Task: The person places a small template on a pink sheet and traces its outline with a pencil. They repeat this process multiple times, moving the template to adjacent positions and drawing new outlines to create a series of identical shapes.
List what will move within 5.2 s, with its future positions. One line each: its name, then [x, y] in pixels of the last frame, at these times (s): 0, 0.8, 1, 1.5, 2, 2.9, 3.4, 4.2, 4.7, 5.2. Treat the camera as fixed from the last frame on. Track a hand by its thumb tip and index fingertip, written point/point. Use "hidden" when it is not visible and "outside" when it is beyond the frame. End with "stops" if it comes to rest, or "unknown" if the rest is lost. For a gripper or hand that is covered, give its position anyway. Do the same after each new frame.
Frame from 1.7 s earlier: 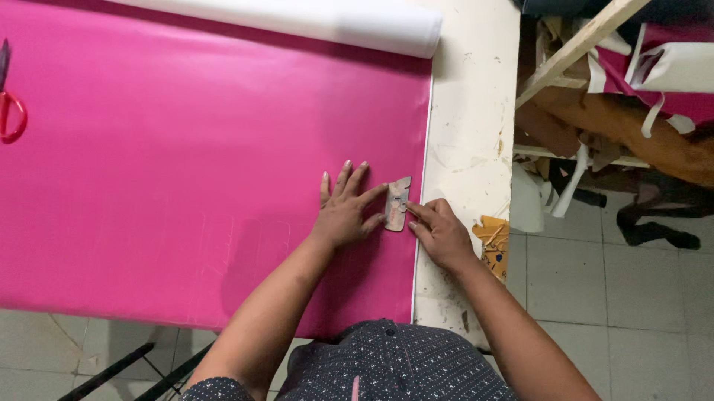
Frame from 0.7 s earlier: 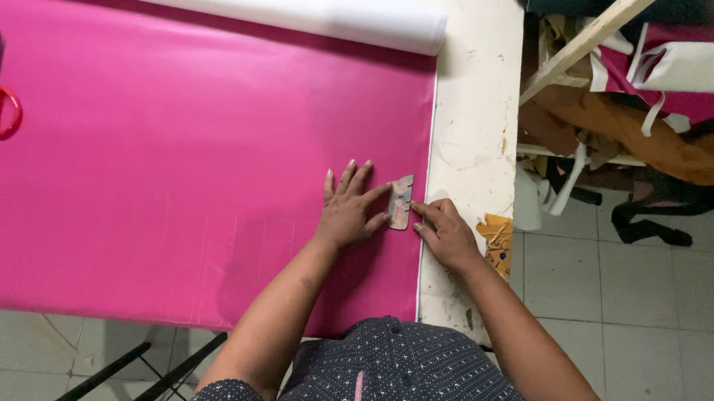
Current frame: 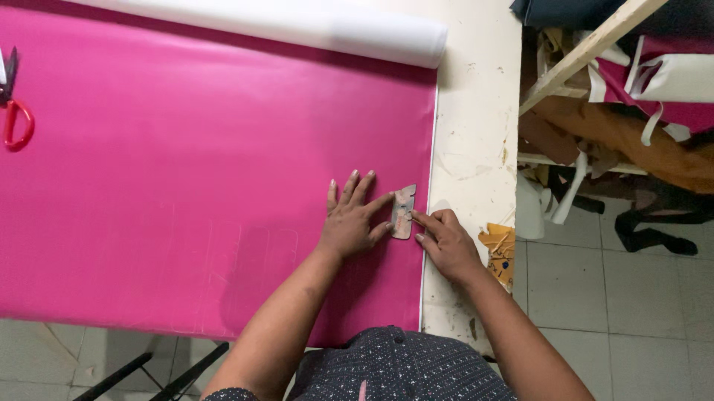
small thin marking pencil: [417, 219] [418, 219] [418, 219] [426, 219] [402, 203] [407, 186] [431, 178] [426, 203] [426, 215] [427, 221]
left hand: [391, 227]/[390, 192] [391, 228]/[391, 193] [392, 228]/[391, 192] [405, 233]/[403, 221] [420, 250]/[400, 217] [416, 246]/[411, 232] [408, 231]/[410, 223] [398, 227]/[407, 219] [397, 227]/[399, 223] [394, 229]/[399, 226]
right hand: [418, 238]/[414, 214] [418, 239]/[415, 212] [418, 239]/[415, 213] [423, 227]/[419, 208] [403, 207]/[403, 208] [407, 185]/[409, 183] [429, 178]/[432, 175] [426, 204]/[426, 202] [426, 217]/[426, 214] [429, 225]/[426, 223]

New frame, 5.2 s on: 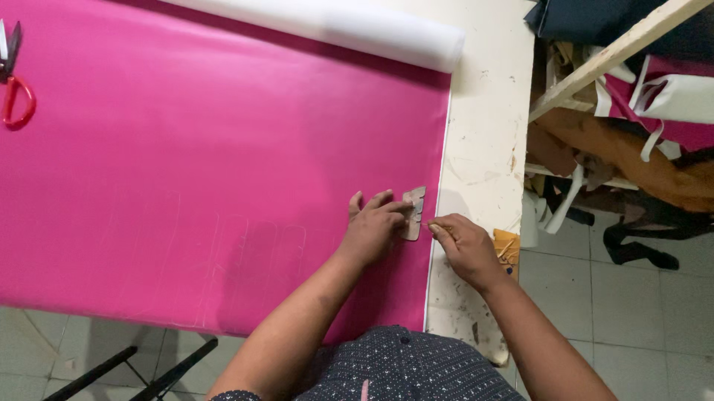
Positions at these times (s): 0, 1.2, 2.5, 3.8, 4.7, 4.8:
small gray-beige notched template: [413, 213] [413, 214] [385, 205] stops
small thin marking pencil: [432, 224] [430, 206] [411, 218] hidden hidden hidden
left hand: [397, 231]/[402, 228] [402, 231]/[400, 229] [365, 219]/[362, 197] [371, 225]/[371, 196] [374, 224]/[374, 195] [374, 224]/[376, 201]
right hand: [434, 228]/[430, 226] [432, 209]/[429, 206] [414, 223]/[407, 209] [400, 243]/[394, 212] stops

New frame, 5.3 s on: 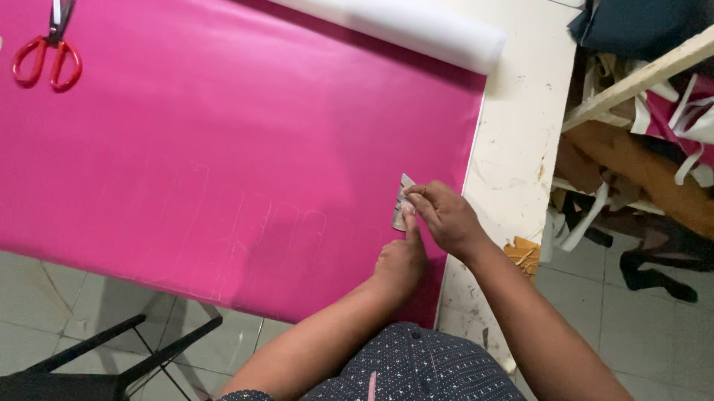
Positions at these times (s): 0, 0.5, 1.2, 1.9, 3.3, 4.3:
small thin marking pencil: [408, 194] [395, 209] [405, 189] [411, 179] [424, 205] [419, 208]
left hand: [414, 252]/[407, 226] [418, 252]/[409, 246] [416, 250]/[403, 212] [419, 246]/[405, 212] [393, 221]/[400, 219] [394, 223]/[400, 218]
right hand: [417, 198]/[412, 195] [393, 209]/[395, 206] [405, 193]/[408, 191] [410, 178]/[413, 178] [426, 208]/[427, 205] [419, 213]/[419, 211]

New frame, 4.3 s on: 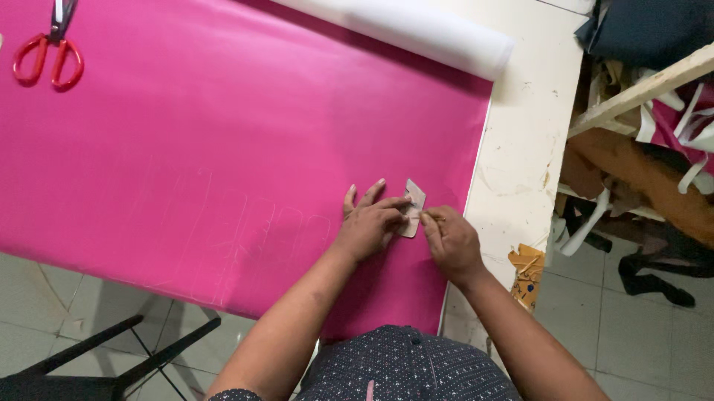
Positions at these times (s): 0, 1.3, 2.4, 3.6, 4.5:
left hand: [397, 228]/[403, 222] [337, 281]/[334, 253] [286, 319]/[273, 293] [354, 302]/[354, 275] [285, 256]/[269, 231]
right hand: [423, 218]/[423, 216] [449, 245]/[452, 231] [445, 264]/[450, 250] [440, 278]/[442, 260] [449, 296]/[452, 275]

